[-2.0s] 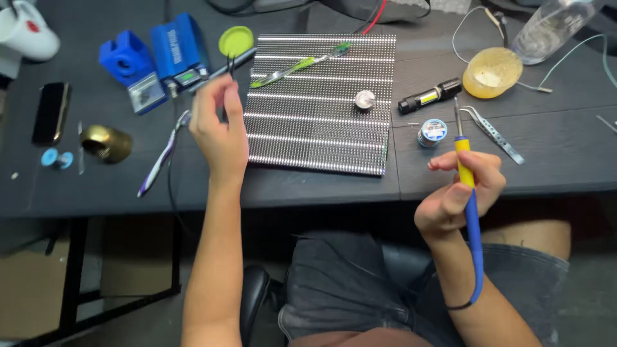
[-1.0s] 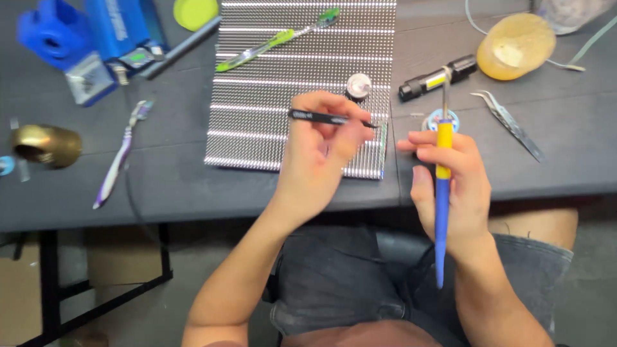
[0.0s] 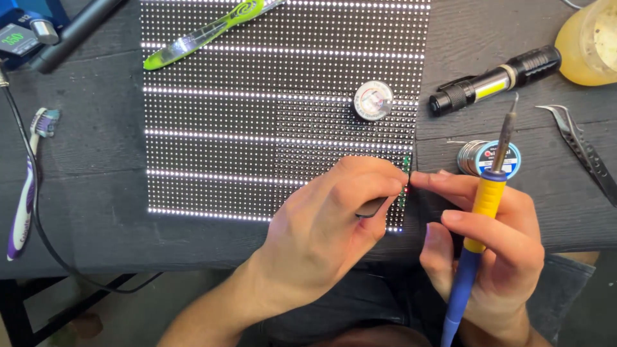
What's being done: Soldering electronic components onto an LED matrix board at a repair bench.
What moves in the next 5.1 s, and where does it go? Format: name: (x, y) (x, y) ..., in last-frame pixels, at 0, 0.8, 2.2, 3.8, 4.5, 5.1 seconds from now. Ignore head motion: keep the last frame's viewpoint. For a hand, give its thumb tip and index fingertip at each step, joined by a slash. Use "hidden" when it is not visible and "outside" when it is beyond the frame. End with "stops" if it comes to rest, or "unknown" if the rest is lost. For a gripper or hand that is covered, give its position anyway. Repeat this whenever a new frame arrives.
blue and yellow soldering iron: (471, 254) (469, 254) outside outside outside hidden
black curved tweezers: (372, 206) (380, 215) (306, 85) (296, 105) stops
left hand: (387, 198)/(394, 188) (379, 202)/(390, 190) (282, 243)/(261, 258) outside outside outside
right hand: (430, 226)/(446, 218) (432, 226)/(459, 216) outside outside outside outside

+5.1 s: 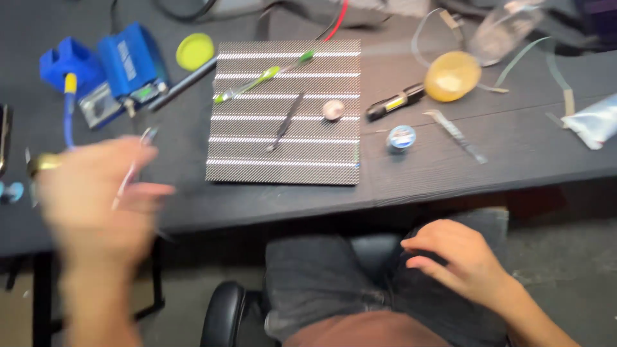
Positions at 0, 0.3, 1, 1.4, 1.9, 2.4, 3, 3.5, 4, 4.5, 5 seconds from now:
left hand: (163, 176)/(145, 155) (322, 197)/(298, 148) (330, 150)/(312, 124) stops
right hand: (410, 264)/(405, 246) (389, 224)/(394, 195) (355, 157)/(360, 134) (351, 155)/(357, 134) (352, 153)/(356, 135) (352, 150)/(357, 134) (359, 145)/(365, 140) (378, 149)/(377, 144) (363, 150)/(364, 145) (356, 146)/(354, 139) (359, 145)/(358, 140)

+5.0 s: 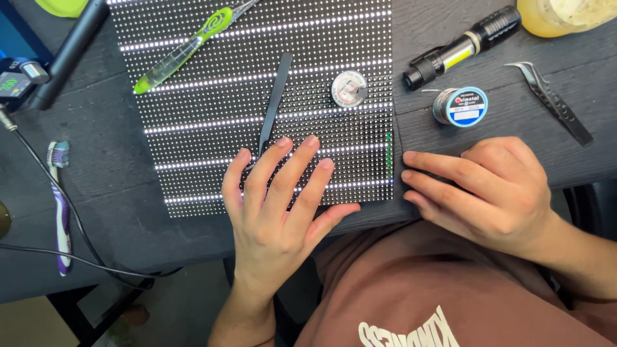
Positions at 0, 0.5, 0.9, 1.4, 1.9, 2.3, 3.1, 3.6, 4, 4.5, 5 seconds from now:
left hand: (361, 201)/(327, 165) (365, 210)/(330, 167) (368, 207)/(335, 168) (369, 208)/(335, 164) (366, 207)/(335, 165) (369, 208)/(337, 168) outside/(260, 339) outside (394, 319)/(379, 300) (358, 279)/(342, 259) (38, 327)/outside
right hand: (410, 187)/(407, 174) (416, 190)/(415, 179) (420, 195)/(415, 178) (414, 205)/(409, 178) (414, 208)/(406, 181) (429, 203)/(428, 188) (449, 270)/(447, 254) (560, 221)/(563, 202) (518, 231)/(558, 189) outside (555, 79)/(549, 63)

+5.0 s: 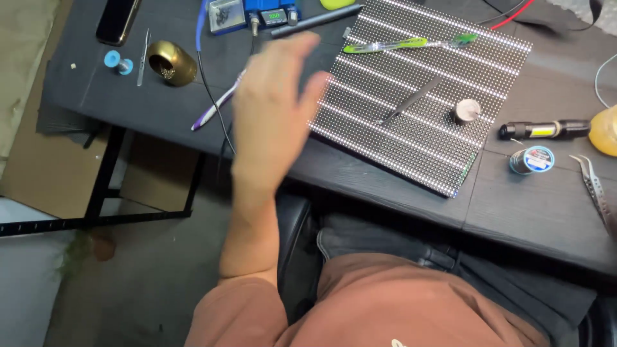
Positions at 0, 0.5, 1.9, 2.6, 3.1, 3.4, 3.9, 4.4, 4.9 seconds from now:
small black spool of copper wire: (467, 112) (467, 112) (455, 201) (447, 211) (441, 213) (437, 213) (445, 209) (443, 183) (431, 180)
left hand: (323, 78)/(315, 41) (431, 121)/(443, 101) (436, 191)/(451, 181) (429, 207)/(429, 201) (423, 207)/(424, 202) (421, 206)/(419, 199) (408, 196)/(403, 190) (399, 152)/(400, 155) (405, 149)/(406, 153)
right hand: (594, 206)/(592, 196) (579, 221)/(587, 205) (459, 210)/(476, 188) (457, 212)/(463, 191) (448, 210)/(457, 194) (442, 210)/(445, 200) (449, 204)/(451, 198) (443, 160)/(432, 169) (466, 160)/(448, 156)

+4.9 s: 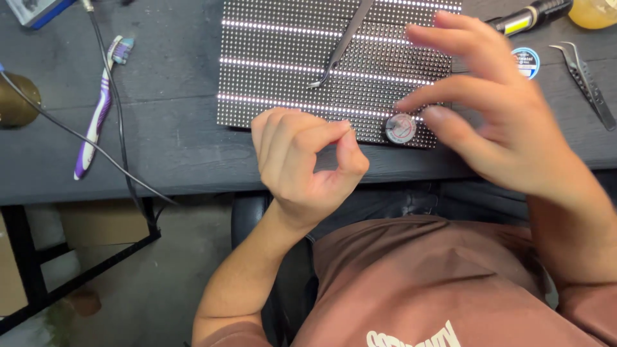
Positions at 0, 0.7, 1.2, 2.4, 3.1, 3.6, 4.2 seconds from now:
blue and yellow soldering iron: outside outside outside outside (256, 170) (261, 138) (271, 128)
blue spool of solder: (523, 64) (513, 63) (523, 135) (498, 220) (412, 195) (397, 170) (390, 173)
left hand: (342, 128)/(344, 132) (400, 129)/(408, 120) (433, 187)/(425, 143) outside (211, 173)/(219, 164) (231, 145)/(236, 132) (268, 131)/(259, 124)
right hand: (428, 110)/(402, 109) (505, 77)/(528, 56) (504, 142)/(540, 118) (470, 214)/(514, 217) (391, 185)/(412, 186) (381, 174)/(394, 167) (376, 177)/(394, 170)

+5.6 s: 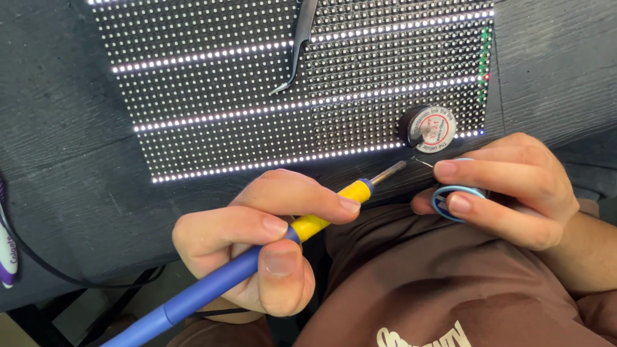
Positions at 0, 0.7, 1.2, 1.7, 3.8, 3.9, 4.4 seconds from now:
blue and yellow soldering iron: (286, 238) (286, 234) (289, 238) (289, 240) (253, 269) (258, 270) (269, 272)
blue spool of solder: (457, 200) (457, 198) (459, 198) (459, 200) outside stops
left hand: (276, 250)/(263, 227) (280, 241)/(265, 222) (282, 247)/(267, 227) (280, 248)/(269, 231) (260, 268)/(244, 249) (266, 262)/(247, 251) (279, 264)/(261, 254)
right hand: (423, 195)/(460, 197) (431, 188)/(459, 196) (425, 192)/(461, 195) (425, 192)/(463, 197) (604, 94)/outside (519, 4)/outside (317, 5)/outside

